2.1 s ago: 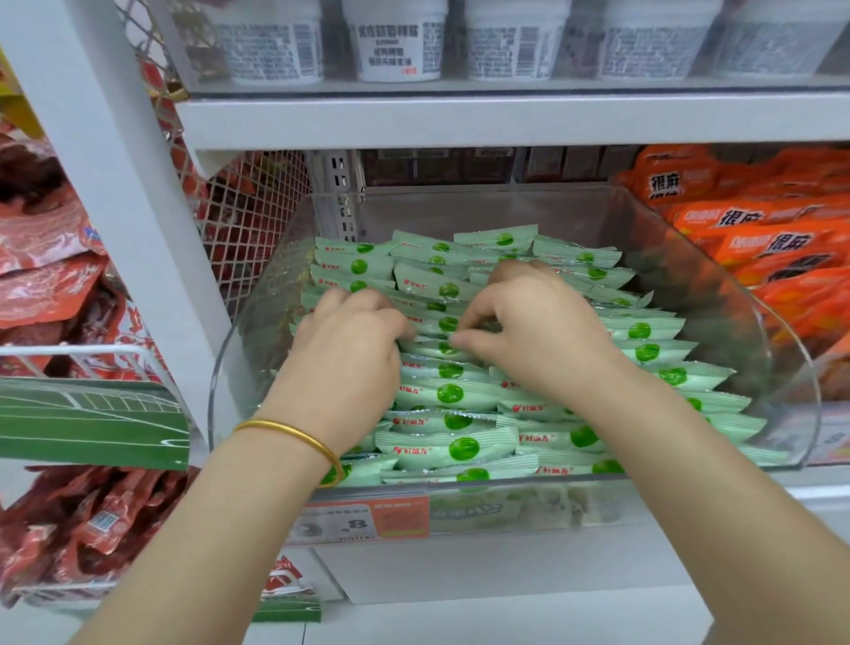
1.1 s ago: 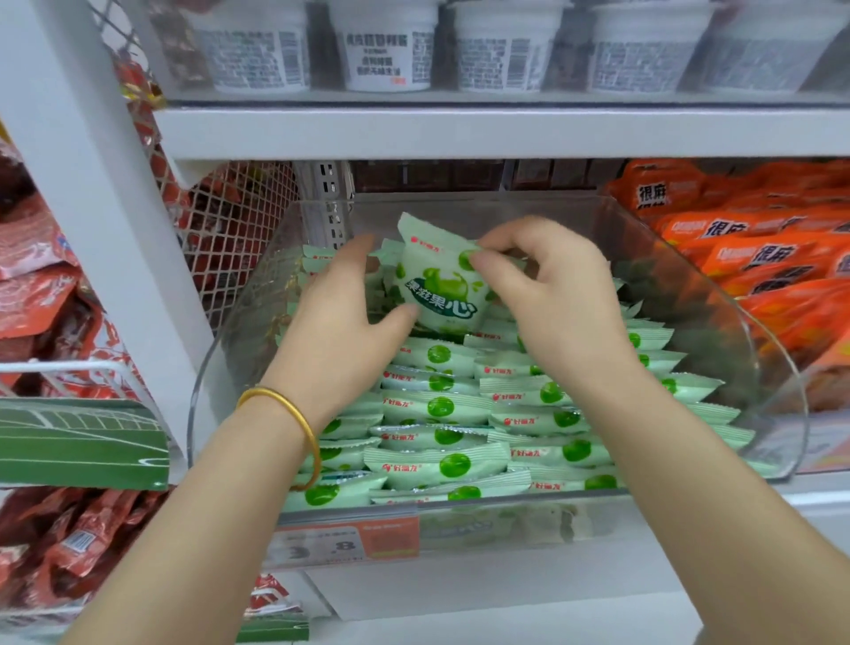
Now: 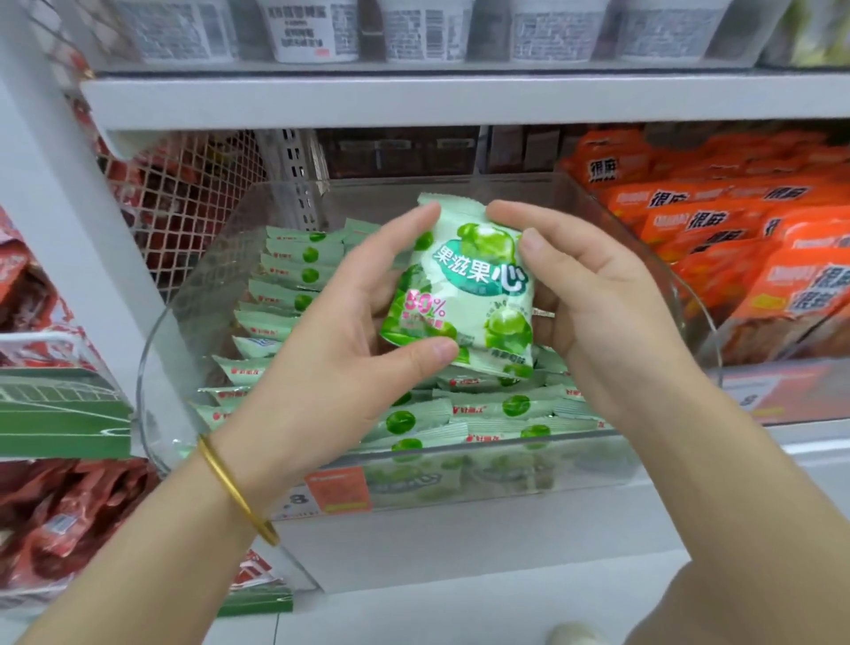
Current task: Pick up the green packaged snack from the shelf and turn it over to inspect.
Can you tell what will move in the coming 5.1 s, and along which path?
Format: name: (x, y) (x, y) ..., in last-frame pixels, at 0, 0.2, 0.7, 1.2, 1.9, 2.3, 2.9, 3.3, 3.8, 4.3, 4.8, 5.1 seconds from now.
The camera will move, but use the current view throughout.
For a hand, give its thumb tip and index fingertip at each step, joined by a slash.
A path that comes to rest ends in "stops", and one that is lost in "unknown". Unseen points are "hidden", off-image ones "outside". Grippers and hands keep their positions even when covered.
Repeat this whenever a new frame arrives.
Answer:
green snack packet: (465, 286) (463, 280) (487, 264) (431, 239) (466, 287) (460, 274) (399, 249) (423, 246) (376, 268) (387, 306) stops
left hand: (458, 351)/(452, 202) (457, 349)/(455, 200) (455, 306)/(443, 260) (423, 271)/(432, 240) (468, 357)/(464, 222) (480, 348)/(442, 249) (388, 267)/(390, 237) (345, 296)/(333, 250) (343, 309)/(334, 303) (378, 296)/(368, 243) (377, 306)/(369, 266) (373, 304)/(365, 267)
right hand: (515, 237)/(484, 214) (512, 245)/(487, 214) (505, 260)/(518, 220) (509, 232)/(505, 176) (505, 256)/(487, 224) (493, 259)/(487, 233) (435, 275)/(434, 231) (432, 255)/(436, 220) (380, 277)/(389, 237) (416, 287)/(377, 283) (418, 301)/(401, 306) (437, 276)/(406, 268)

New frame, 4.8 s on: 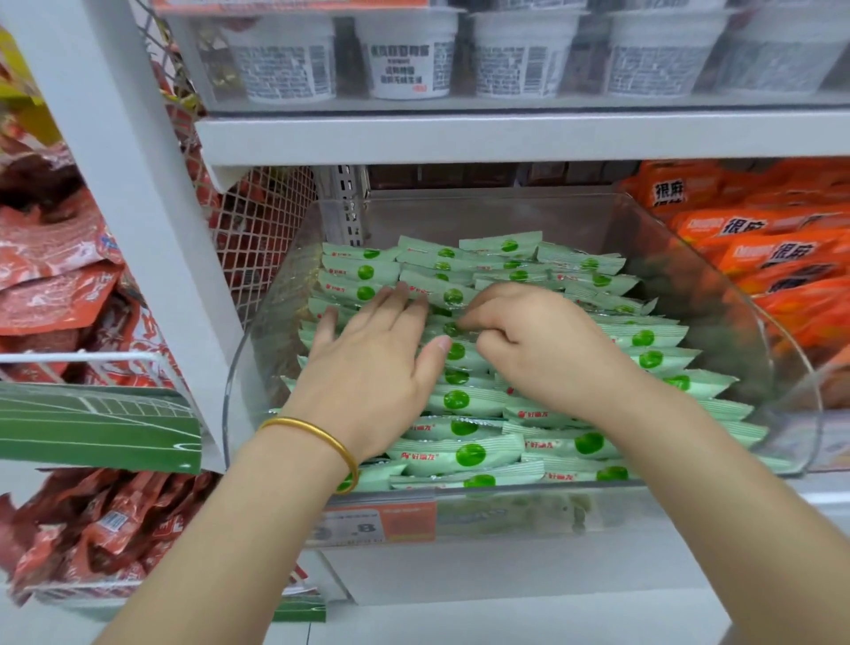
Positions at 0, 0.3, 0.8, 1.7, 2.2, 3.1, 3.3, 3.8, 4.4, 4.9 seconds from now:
green snack packet: (441, 313) (441, 313) (432, 310) (524, 316) (542, 318) (542, 308) (546, 290) (532, 301) (509, 299) (505, 272)
left hand: (443, 332)/(430, 289) (439, 330)/(426, 289) (435, 336)/(417, 303) (449, 283)/(456, 250) (536, 385)/(530, 239) (568, 398)/(508, 268) (537, 342)/(520, 280) (544, 357)/(526, 285) (458, 295)/(428, 273) (376, 240)/(412, 279)
right hand: (482, 327)/(460, 329) (503, 302)/(468, 291) (437, 298)/(446, 302) (573, 261)/(563, 280) (594, 244)/(572, 257) (589, 266)/(577, 235) (627, 240)/(556, 248) (566, 276)/(564, 259) (569, 267)/(555, 272) (516, 288)/(519, 258)

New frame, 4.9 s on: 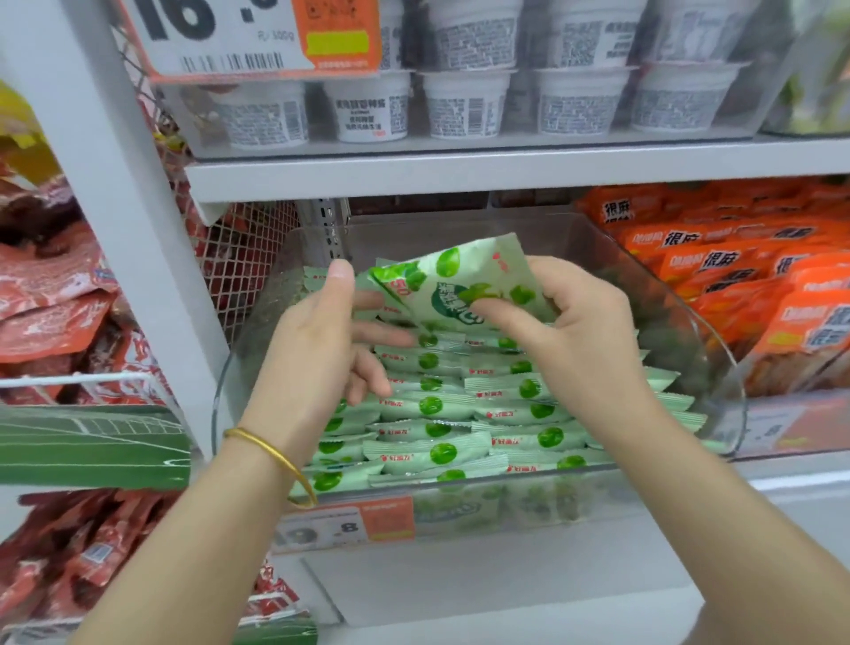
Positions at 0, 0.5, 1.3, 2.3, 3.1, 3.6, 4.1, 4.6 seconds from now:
green snack packet: (462, 286) (423, 281) (419, 318) hidden hidden hidden hidden hidden
green snack packet: hidden hidden hidden (408, 285) (501, 343) (528, 329) (518, 304) (510, 307)
left hand: (348, 262)/(384, 296) (396, 332)/(392, 302) (401, 318)/(394, 269) (411, 330)/(387, 293) (503, 377)/(484, 244) (518, 385)/(496, 246) (533, 360)/(498, 275) (486, 340)/(471, 218)
right hand: (474, 300)/(474, 273) (425, 271)/(450, 269) (421, 318)/(430, 303) (416, 266)/(430, 274) (534, 278)/(525, 288) (555, 271)/(552, 272) (562, 255)/(529, 267) (539, 288)/(525, 262)

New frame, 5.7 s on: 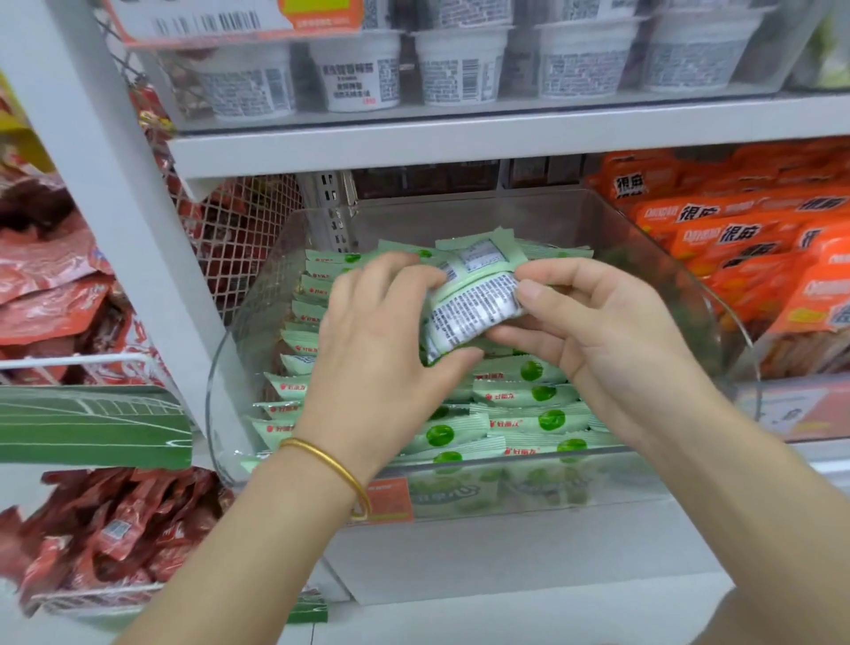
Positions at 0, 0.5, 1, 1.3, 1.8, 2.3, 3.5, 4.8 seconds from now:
green snack packet: (471, 293) (441, 271) (410, 259) (396, 280) (405, 287) stops
green snack packet: hidden hidden hidden hidden (407, 273) (407, 273) (503, 321) (512, 283)
left hand: (474, 346)/(445, 277) (389, 273)/(409, 236) (407, 315)/(386, 283) (391, 311)/(374, 285) (409, 301)/(397, 266) (409, 299)/(403, 271) (494, 368)/(488, 211) (450, 337)/(468, 276)
right hand: (519, 286)/(515, 280) (449, 299)/(444, 243) (433, 263)/(442, 248) (426, 285)/(417, 260) (422, 292)/(434, 282) (426, 264)/(427, 264) (542, 268)/(536, 264) (558, 257)/(541, 251)

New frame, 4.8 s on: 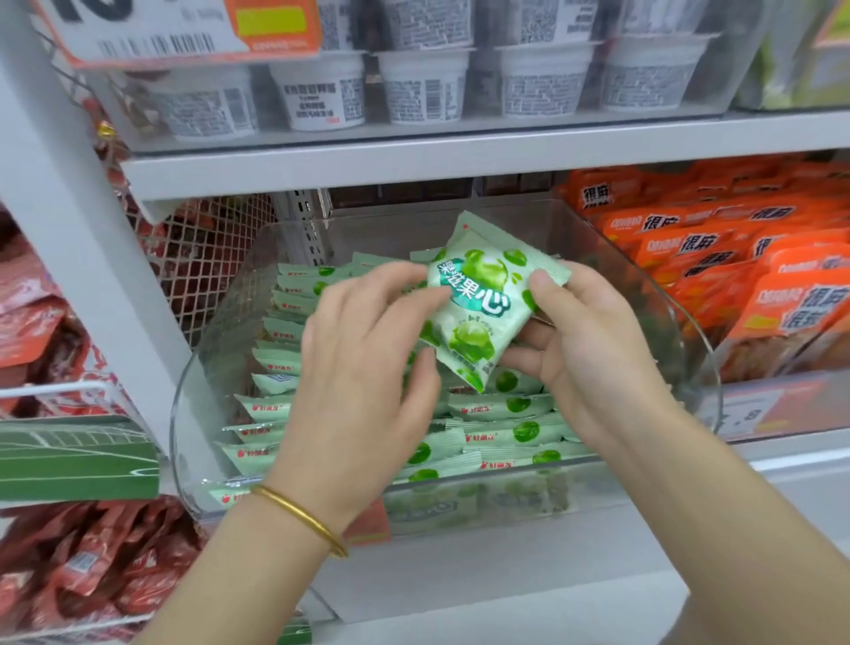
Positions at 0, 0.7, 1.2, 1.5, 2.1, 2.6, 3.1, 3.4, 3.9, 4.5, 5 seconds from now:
green snack packet: (483, 298) (463, 295) (464, 298) (440, 329) (395, 258) (379, 274) (379, 286) (373, 293) hidden hidden hidden
green snack packet: hidden hidden hidden hidden hidden hidden hidden hidden hidden (381, 279) (383, 247)
left hand: (424, 354)/(440, 292) (441, 318)/(421, 272) (436, 320)/(411, 287) (395, 311)/(400, 324) (372, 312)/(364, 290) (344, 318)/(353, 303) (347, 316)/(348, 298) (344, 314)/(346, 295) (371, 301)/(372, 259) (377, 302)/(367, 269) (379, 304)/(363, 267)
right hand: (527, 270)/(511, 265) (510, 275)/(485, 271) (508, 274)/(491, 286) (495, 330)/(478, 247) (409, 251)/(419, 235) (385, 280)/(382, 258) (397, 288)/(383, 272) (373, 301)/(373, 282) (394, 295)/(383, 278) (402, 273)/(403, 262) (413, 217)/(414, 224)

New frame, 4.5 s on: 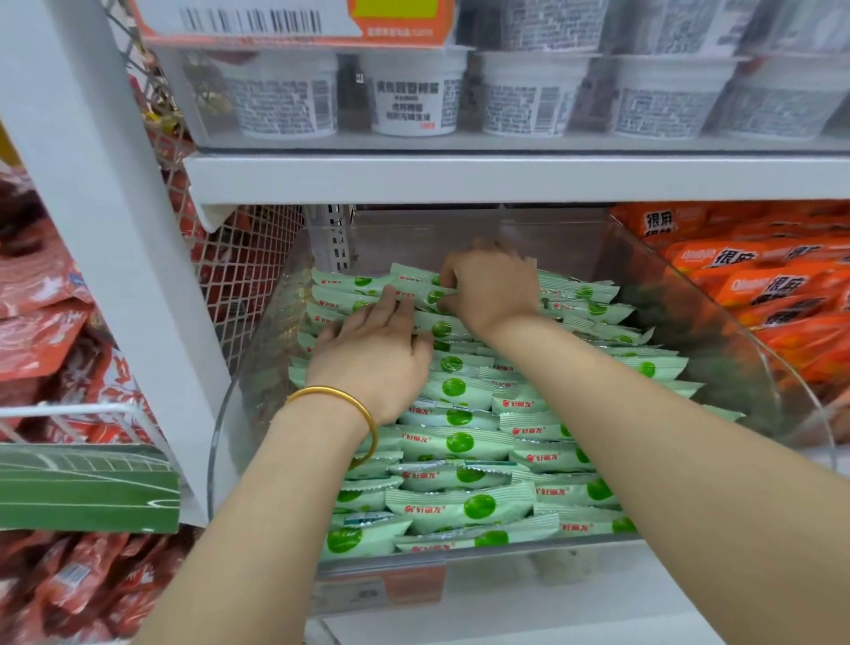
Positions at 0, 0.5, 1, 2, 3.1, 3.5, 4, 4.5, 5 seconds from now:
green snack packet: (422, 294) (433, 262) (541, 342) (563, 330) (577, 359) (521, 361) (501, 262) (431, 268) (421, 285)
left hand: (424, 322)/(411, 283) (426, 324)/(407, 281) (507, 344)/(492, 251) (554, 390)/(505, 308) (576, 425)/(567, 304) (499, 335)/(480, 300) (396, 271)/(400, 279) (417, 322)/(398, 300) (409, 319)/(394, 292)
right hand: (445, 289)/(446, 277) (467, 232)/(468, 239) (582, 289)/(586, 294) (602, 298)/(616, 308) (596, 301)/(593, 295) (591, 360)/(543, 323) (507, 255)/(519, 260) (442, 252)/(437, 243) (430, 291)/(445, 281)

